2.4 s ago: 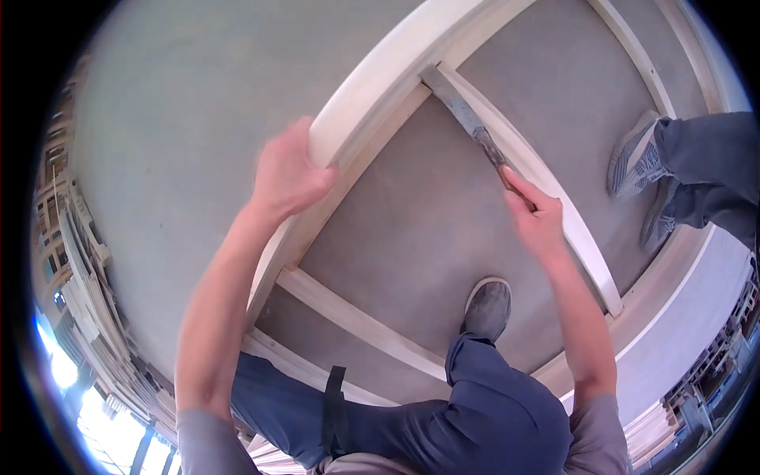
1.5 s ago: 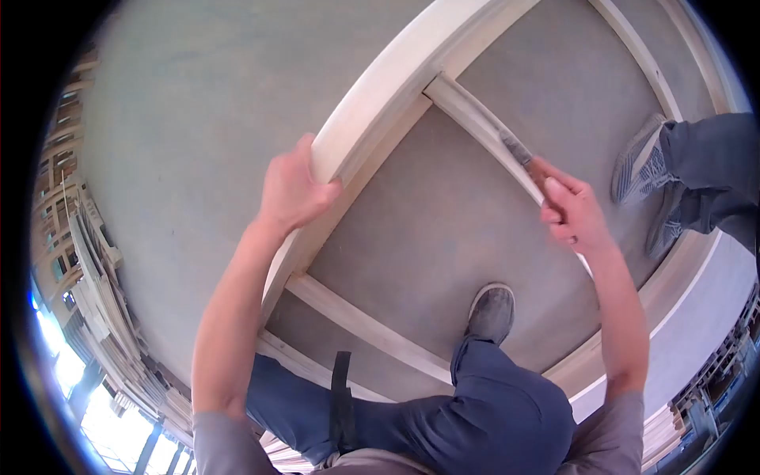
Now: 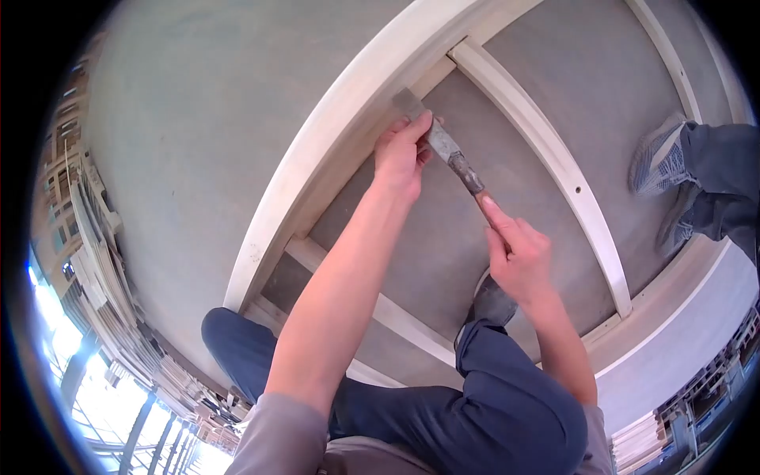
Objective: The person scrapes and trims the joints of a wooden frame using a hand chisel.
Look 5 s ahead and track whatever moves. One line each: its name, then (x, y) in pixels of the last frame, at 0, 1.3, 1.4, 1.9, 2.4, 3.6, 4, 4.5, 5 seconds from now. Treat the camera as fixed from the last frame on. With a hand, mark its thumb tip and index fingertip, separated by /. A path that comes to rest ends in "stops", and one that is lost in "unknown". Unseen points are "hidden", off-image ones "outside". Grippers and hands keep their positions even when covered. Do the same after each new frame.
wooden-handled chisel: (468, 176) (454, 178) (454, 178) (439, 198) (439, 192) (477, 179) (443, 177) (402, 211) (342, 289)
left hand: (428, 113)/(432, 115) (409, 121)/(406, 117) (407, 116)/(407, 113) (397, 141)/(394, 136) (394, 134)/(395, 132) (464, 115)/(460, 116) (446, 111)/(446, 114) (395, 156)/(397, 166) (325, 242)/(331, 250)
right hand: (494, 229)/(487, 198) (480, 235)/(468, 204) (480, 229)/(468, 198) (465, 251)/(452, 221) (463, 243)/(450, 214) (483, 235)/(490, 207) (442, 218)/(460, 183) (410, 249)/(416, 217) (360, 310)/(358, 288)

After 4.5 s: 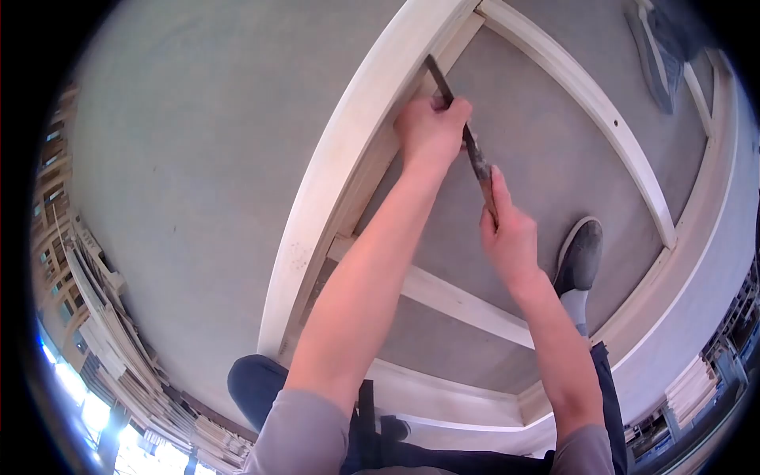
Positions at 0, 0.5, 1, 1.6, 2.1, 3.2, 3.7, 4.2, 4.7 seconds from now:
wooden-handled chisel: (479, 163) (417, 279) (483, 163) (436, 231) (378, 325) (424, 327) outside (568, 87) (593, 113)
left hand: (460, 103)/(461, 116) (388, 224)/(395, 234) (474, 91)/(459, 116) (419, 163)/(412, 179) (349, 289)/(348, 295) (362, 285)/(367, 293) (195, 365)/(225, 370) (364, 168)/(323, 142) (380, 123)/(347, 106)
right hand: (491, 208)/(496, 166) (440, 302)/(436, 273) (485, 203)/(498, 163) (442, 265)/(450, 230) (398, 346)/(391, 327) (442, 350)/(433, 330) outside (576, 119)/(576, 86) (603, 150)/(592, 116)

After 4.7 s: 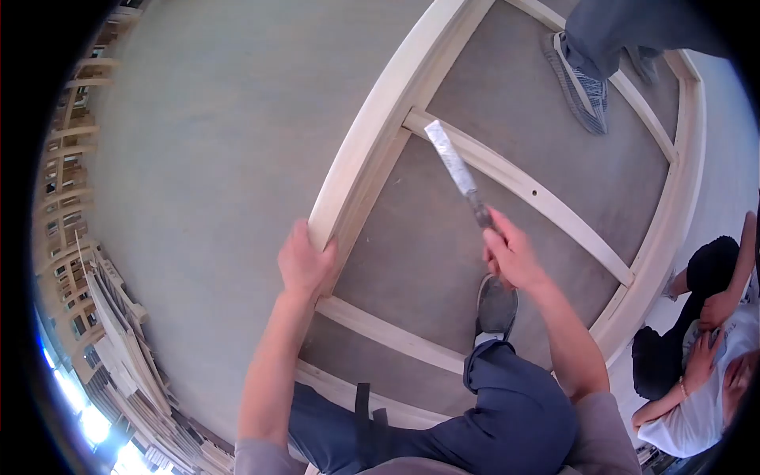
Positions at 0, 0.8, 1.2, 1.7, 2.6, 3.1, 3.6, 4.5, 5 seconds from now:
wooden-handled chisel: (479, 208) (480, 128) (478, 122) (482, 138) (479, 136) (478, 114) (464, 99) (507, 154) (446, 148)
left hand: (332, 236)/(312, 226) (359, 174)/(342, 161) (358, 172)/(342, 161) (356, 174)/(343, 162) (359, 171)/(344, 159) (355, 175)/(336, 163) (361, 176)/(340, 162) (367, 155)/(358, 133) (371, 152)/(362, 125)
right hand: (484, 238)/(481, 209) (511, 153)/(500, 130) (509, 144)/(496, 124) (505, 156)/(495, 135) (506, 159)/(495, 139) (494, 122)/(482, 105) (475, 106)/(471, 98) (521, 176)/(509, 162) (449, 163)/(439, 136)

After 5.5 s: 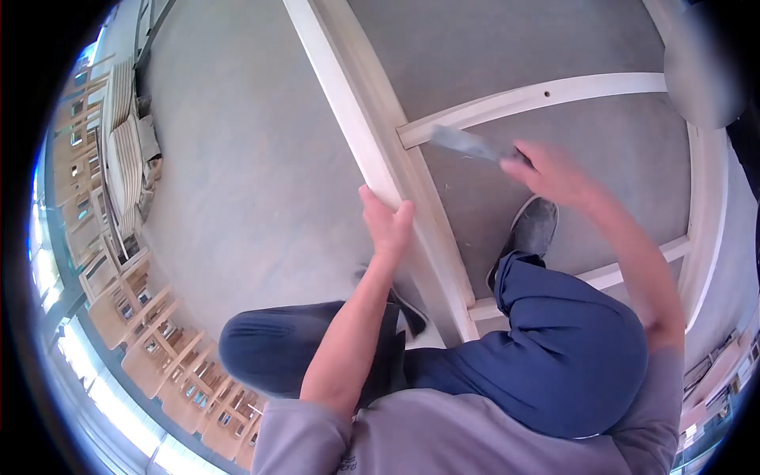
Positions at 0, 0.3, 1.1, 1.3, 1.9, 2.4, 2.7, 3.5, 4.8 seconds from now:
wooden-handled chisel: (511, 157) (488, 137) (465, 123) (473, 142) (468, 133) (461, 112) (460, 108) (461, 106) (452, 85)
left hand: (405, 200)/(378, 185) (393, 172)/(377, 167) (369, 132)/(365, 127) (368, 132)/(365, 129) (370, 131)/(365, 126) (367, 133)/(361, 128) (369, 134)/(361, 129) (369, 133)/(360, 131) (360, 108)/(345, 113)
right hand: (513, 169)/(520, 165) (482, 144)/(449, 130) (471, 138)/(432, 131) (480, 154)/(441, 143) (450, 144)/(437, 140) (455, 118)/(428, 111) (445, 117)/(419, 112) (439, 115)/(423, 104) (425, 92)/(408, 84)

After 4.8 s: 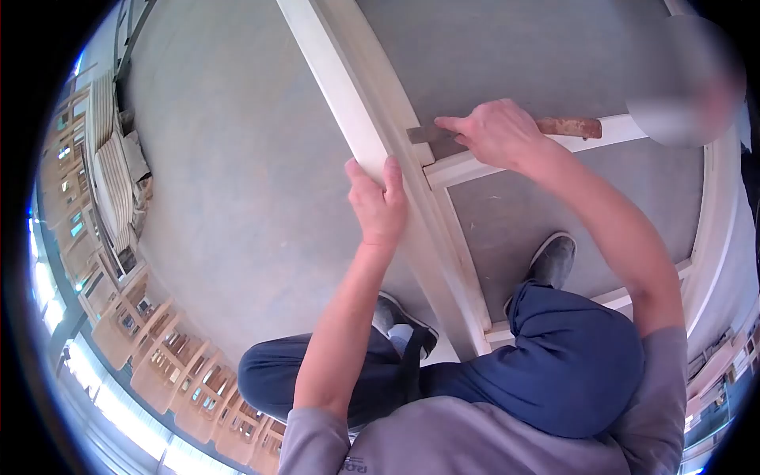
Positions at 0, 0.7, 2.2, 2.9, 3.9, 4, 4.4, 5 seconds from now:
wooden-handled chisel: (494, 128) (482, 109) (579, 299) (581, 311) (609, 271) (589, 240) (501, 128) (475, 112)
left hand: (392, 157)/(371, 158) (378, 160)/(367, 158) (377, 167)/(365, 166) (378, 169)/(362, 167) (373, 153)/(360, 153) stops
right hand: (464, 135)/(442, 122) (457, 141)/(449, 134) (560, 289)/(561, 264) (571, 305)/(572, 289) (587, 265)/(586, 240) (570, 234)/(562, 205) (463, 137)/(443, 122) (439, 127)/(417, 120)

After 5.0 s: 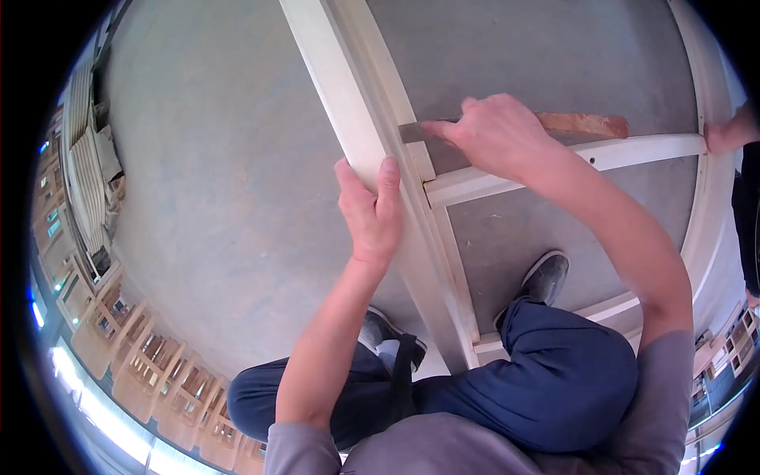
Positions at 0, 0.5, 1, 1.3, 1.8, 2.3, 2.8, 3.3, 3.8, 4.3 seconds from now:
wooden-handled chisel: (499, 123) (488, 114) (485, 116) (497, 126) (488, 123) (493, 121) (505, 143) stops
right hand: (458, 137)/(432, 126) (445, 128)/(421, 123) (448, 129)/(423, 121) (456, 137)/(431, 129) (457, 139)/(425, 131) (456, 134)/(421, 127) (477, 150)/(440, 139) (474, 156)/(439, 145) (452, 157)/(429, 150) (470, 152)/(437, 145)

